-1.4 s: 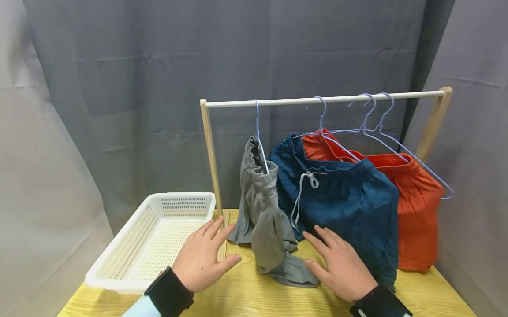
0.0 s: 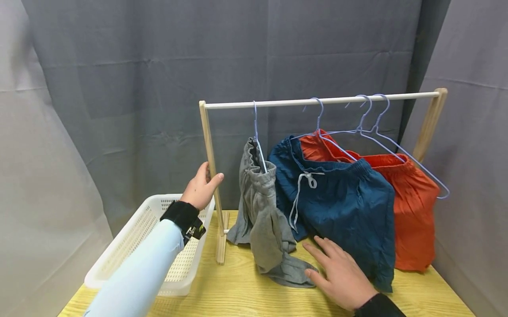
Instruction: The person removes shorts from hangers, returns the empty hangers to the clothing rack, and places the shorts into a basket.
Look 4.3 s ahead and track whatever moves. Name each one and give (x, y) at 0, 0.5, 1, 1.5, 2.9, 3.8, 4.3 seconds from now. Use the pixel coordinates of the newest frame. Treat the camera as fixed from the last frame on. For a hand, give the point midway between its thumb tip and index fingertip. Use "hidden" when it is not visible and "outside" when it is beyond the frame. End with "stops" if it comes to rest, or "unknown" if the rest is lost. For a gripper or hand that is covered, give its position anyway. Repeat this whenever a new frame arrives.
left hand: (223, 167) (222, 158) (223, 153) (224, 159) stops

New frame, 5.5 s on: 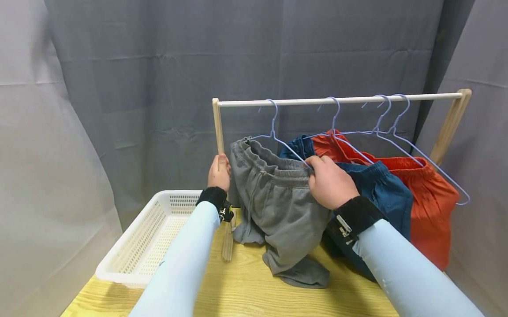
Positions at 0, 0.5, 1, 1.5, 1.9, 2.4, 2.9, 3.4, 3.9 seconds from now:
gray drawstring shorts: (282, 210) (282, 211) (282, 210) (284, 205) (288, 201) (290, 200) (286, 199) (292, 205) (295, 219)
light blue wire hanger: (275, 151) (276, 152) (280, 151) (284, 145) (290, 140) (293, 140) (293, 140) (298, 149) (297, 165)
right hand: (313, 169) (314, 172) (317, 172) (323, 167) (330, 163) (337, 162) (337, 163) (347, 172) (350, 184)

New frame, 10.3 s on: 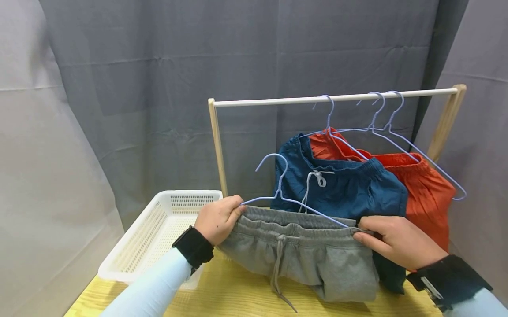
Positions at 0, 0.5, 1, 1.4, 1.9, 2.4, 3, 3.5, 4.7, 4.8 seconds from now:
gray drawstring shorts: (302, 253) (301, 247) (301, 245) (298, 245) (294, 247) (293, 249) (293, 255) (292, 260) (290, 262) (288, 263)
light blue wire hanger: (279, 210) (273, 205) (271, 202) (268, 201) (267, 201) (266, 204) (273, 207) (275, 210) (269, 204) (270, 205)
right hand: (365, 237) (369, 232) (373, 233) (372, 236) (365, 234) (359, 232) (349, 237) (348, 244) (349, 251) (350, 249)

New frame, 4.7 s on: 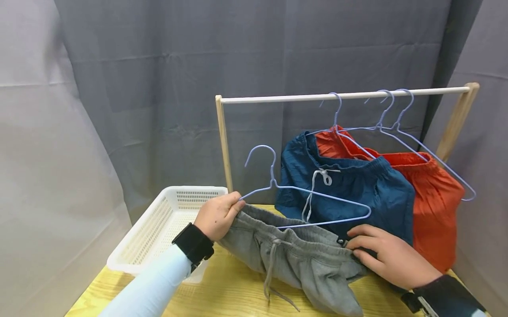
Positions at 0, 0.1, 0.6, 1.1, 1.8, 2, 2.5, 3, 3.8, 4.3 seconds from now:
light blue wire hanger: (275, 201) (275, 202) (275, 204) (276, 205) (279, 210) (280, 211) (281, 213) (282, 217) (284, 218) (287, 217)
right hand: (354, 249) (355, 247) (364, 227) (362, 211) (349, 212) (346, 215) (343, 225) (342, 230) (345, 234) (351, 234)

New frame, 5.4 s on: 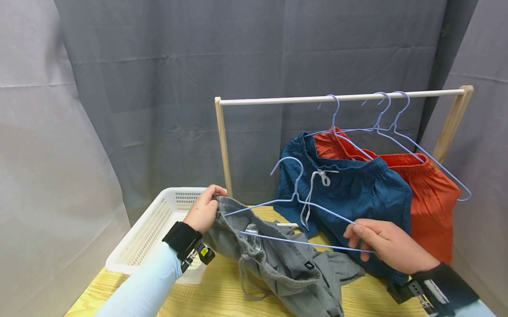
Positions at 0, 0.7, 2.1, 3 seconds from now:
light blue wire hanger: (294, 215) (307, 204) (307, 204) (317, 149)
left hand: (229, 198) (233, 199) (238, 202) (234, 209)
right hand: (356, 232) (365, 227) (365, 225) (369, 177)

